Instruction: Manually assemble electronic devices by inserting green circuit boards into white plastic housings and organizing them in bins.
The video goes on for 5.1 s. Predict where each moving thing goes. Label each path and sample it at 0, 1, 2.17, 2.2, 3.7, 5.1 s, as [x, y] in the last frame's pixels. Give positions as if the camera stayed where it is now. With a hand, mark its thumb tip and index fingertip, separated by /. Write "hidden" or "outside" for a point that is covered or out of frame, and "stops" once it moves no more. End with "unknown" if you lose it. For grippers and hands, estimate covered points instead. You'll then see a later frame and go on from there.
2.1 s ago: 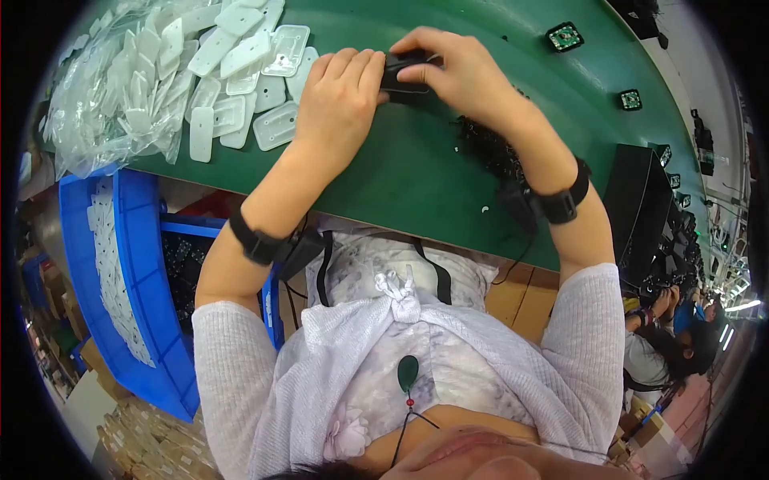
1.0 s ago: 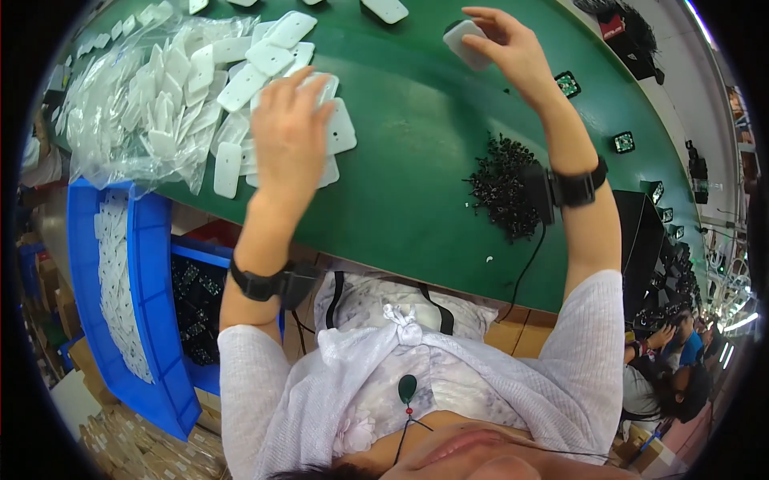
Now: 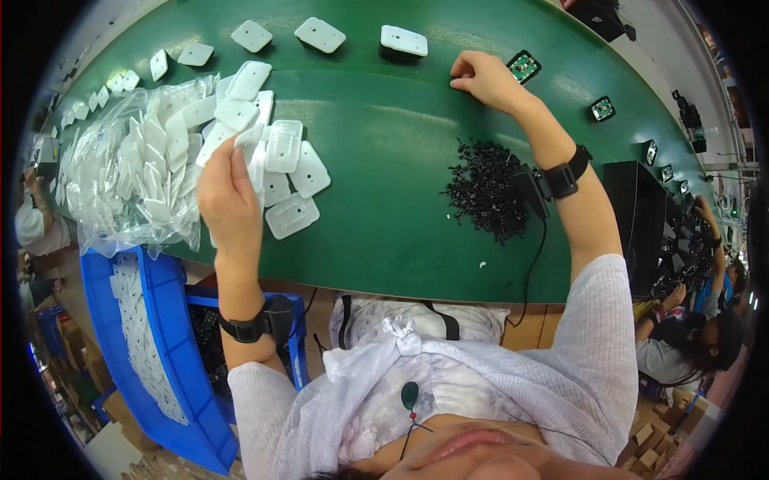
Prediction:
white plastic cover: [249, 146] [356, 195] [413, 286] [414, 286] [420, 242] [370, 215]
black housing with circuit board: [523, 67] [523, 67] [523, 67] [523, 67] [523, 67] [487, 51]
small black pin: hidden hidden [424, 248] [425, 247] [412, 245] [364, 210]
left hand: [243, 152]/[239, 138] [343, 195]/[345, 187] [414, 254]/[421, 247] [411, 255]/[419, 248] [405, 249]/[402, 247] [348, 194]/[347, 191]
right hand: [452, 83]/[457, 77] [440, 87]/[451, 88] [437, 252]/[437, 233] [436, 253]/[436, 238] [430, 245]/[452, 222] [482, 59]/[467, 43]

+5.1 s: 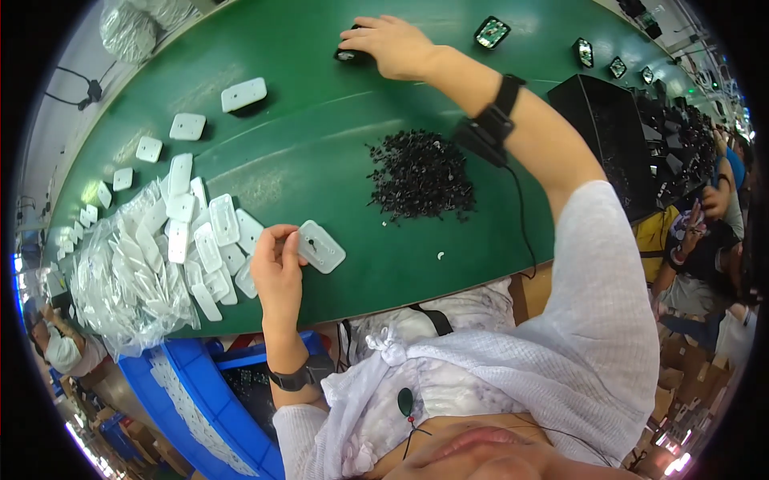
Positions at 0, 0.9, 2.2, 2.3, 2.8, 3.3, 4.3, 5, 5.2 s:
white plastic cover: [320, 246] [320, 220] [319, 213] [308, 212] [313, 136] [335, 67] [301, 72] stops
black housing with circuit board: [353, 48] [299, 153] [293, 219] [274, 224] [289, 125] [291, 118] [296, 104] stops
white plastic cover: [223, 220] [223, 220] [223, 220] [223, 220] [223, 220] [228, 215] [275, 226] [327, 218] [329, 187]
small black pin: [312, 244] [324, 217] hidden hidden hidden hidden hidden hidden hidden
small black pin: hidden hidden hidden hidden hidden hidden hidden [353, 168] [345, 182]
left hand: [294, 234]/[294, 232] [307, 242]/[286, 211] [320, 223]/[297, 206] [315, 216]/[307, 212] [275, 211]/[238, 202] [234, 228]/[214, 207] [273, 239]/[259, 203] [329, 218]/[328, 209] [341, 194]/[335, 185]
right hand: [373, 50]/[350, 43] [340, 133]/[317, 115] [328, 191]/[308, 178] [315, 194]/[298, 171] [321, 128]/[311, 89] [330, 61]/[321, 45] [378, 136]/[375, 131] [353, 160]/[353, 146] [348, 170]/[351, 155]

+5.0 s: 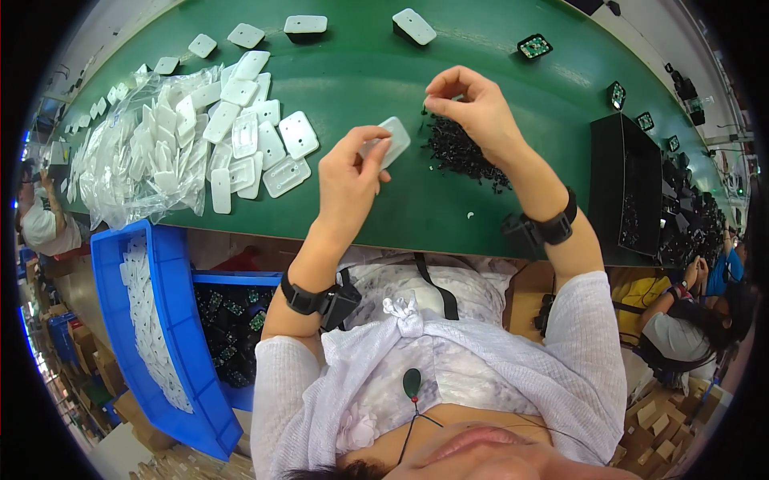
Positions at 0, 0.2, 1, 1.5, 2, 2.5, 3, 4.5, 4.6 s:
white plastic cover: [386, 143] [401, 113] [412, 65] [419, 66] [426, 82] [356, 87] [374, 74] [372, 63] [379, 51]
black housing with circuit board: [533, 47] [533, 47] [533, 47] [533, 47] [533, 47] [519, 54] [500, 56] [363, 52] [369, 34]
small black pin: [424, 110] [417, 115] [407, 94] [408, 100] [408, 105] [348, 98] [376, 94] hidden hidden
left hand: [385, 146]/[386, 138] [406, 127]/[403, 117] [404, 107]/[402, 95] [404, 101]/[404, 101] [399, 108]/[403, 104] [346, 80]/[345, 75] [364, 113]/[364, 76] [370, 99]/[353, 85] [384, 83]/[377, 85]
right hand: [427, 103]/[431, 93] [425, 105]/[431, 96] [424, 98]/[429, 94] [420, 104]/[431, 91] [419, 111]/[430, 105] [510, 30]/[528, 46] [505, 70]/[505, 49] [392, 60]/[384, 45] [398, 66]/[393, 52]

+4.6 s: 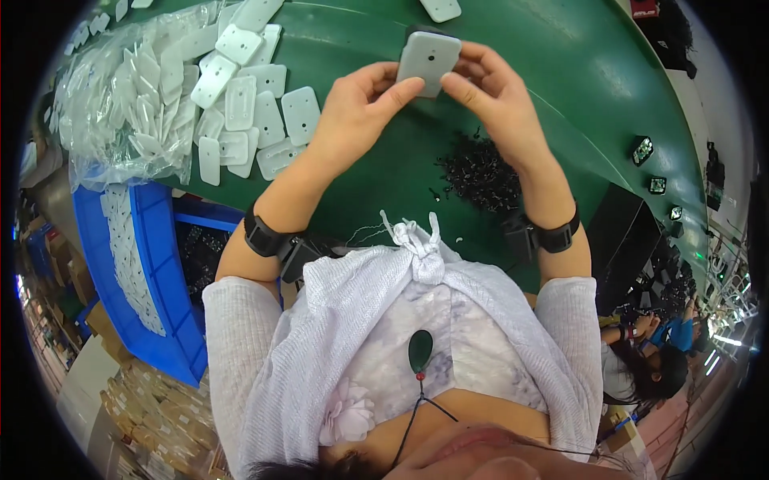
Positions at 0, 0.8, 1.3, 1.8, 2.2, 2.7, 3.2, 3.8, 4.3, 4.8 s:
white plastic cover: [440, 7] [429, 2] [448, 72] [355, 75] [358, 74] [407, 96] [438, 113] [479, 102] [464, 98] [473, 109]
black housing with circuit board: hidden [424, 16] [435, 63] [418, 145] [408, 132] [408, 132] hidden hidden hidden hidden
white plastic cover: [428, 64] [534, 20] [543, 15] stops
black housing with circuit board: [423, 34] [520, 21] [526, 16] stops
left hand: [419, 86]/[409, 73] [395, 16]/outside [442, 101]/[432, 55] [339, 82]/[354, 77] [342, 73]/[350, 66] [394, 103]/[398, 70] [420, 117]/[437, 101] [468, 127]/[490, 112] [458, 119]/[459, 109] [454, 116]/[461, 94]
right hand: [443, 76]/[443, 46] [533, 21]/[531, 15] [462, 95]/[469, 55] [419, 154]/[407, 111] [475, 164]/[481, 148] [476, 165]/[482, 156] [479, 161]/[484, 156] [494, 122]/[488, 131] [471, 133]/[484, 113] [485, 121]/[494, 115]

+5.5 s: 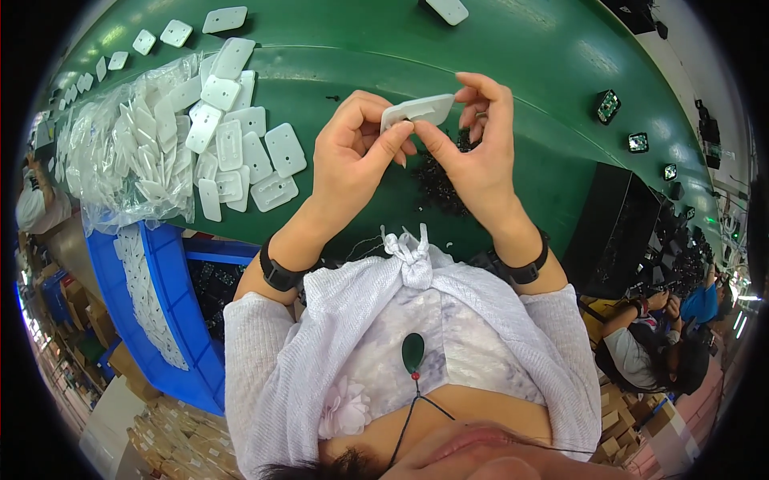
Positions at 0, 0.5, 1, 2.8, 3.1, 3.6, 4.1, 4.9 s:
white plastic cover: [417, 113] [419, 120] [330, 80] [355, 111] [356, 114] [358, 119] [396, 93] [481, 22]
black housing with circuit board: hidden hidden [366, 145] [352, 97] [342, 107] [348, 102] [377, 68] [465, 24]
small black pin: [414, 120] [405, 121] [326, 74] hidden hidden hidden hidden hidden
left hand: [405, 127]/[399, 123] [393, 127]/[402, 115] [313, 54]/[321, 55] [320, 117]/[339, 76] [317, 124]/[349, 89] [341, 120]/[351, 80] [403, 109]/[397, 106] [299, 169]/[288, 135]
right hand: [423, 115]/[452, 94] [415, 130]/[435, 122] [382, 186]/[356, 154] [390, 109]/[377, 82] [378, 114]/[363, 92] [381, 99]/[365, 72] [397, 93]/[400, 57] [480, 12]/[479, 11]

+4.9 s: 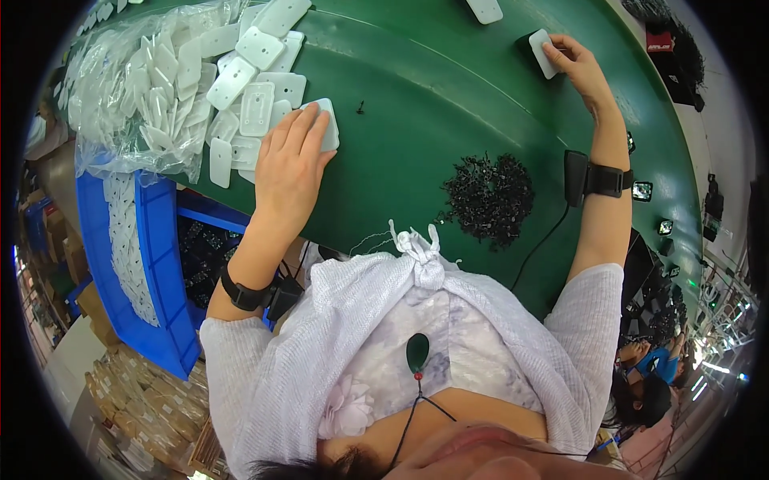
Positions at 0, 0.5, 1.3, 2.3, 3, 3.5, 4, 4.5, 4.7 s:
white plastic cover: [322, 125] [298, 111] [456, 157] [510, 165] [502, 160] [504, 184] [491, 166] [376, 75] [370, 65]
small black pin: hidden hidden hidden [492, 169] [476, 156] [433, 115] [398, 86] [371, 67] [366, 57]
left hand: [325, 152]/[324, 114] [293, 125]/[291, 105] [435, 157]/[440, 138] [481, 165]/[488, 163] [474, 163]/[476, 156] [476, 174]/[476, 168] [446, 147]/[456, 137] [377, 44]/[377, 43] [379, 35]/[377, 28]
right hand: [544, 43]/[541, 39] [384, 118]/[370, 95] [476, 206]/[486, 205] [506, 174]/[507, 169] [485, 165]/[491, 164] [502, 176]/[521, 167] [472, 169]/[484, 166] [562, 74]/[578, 85] [569, 81]/[582, 79]

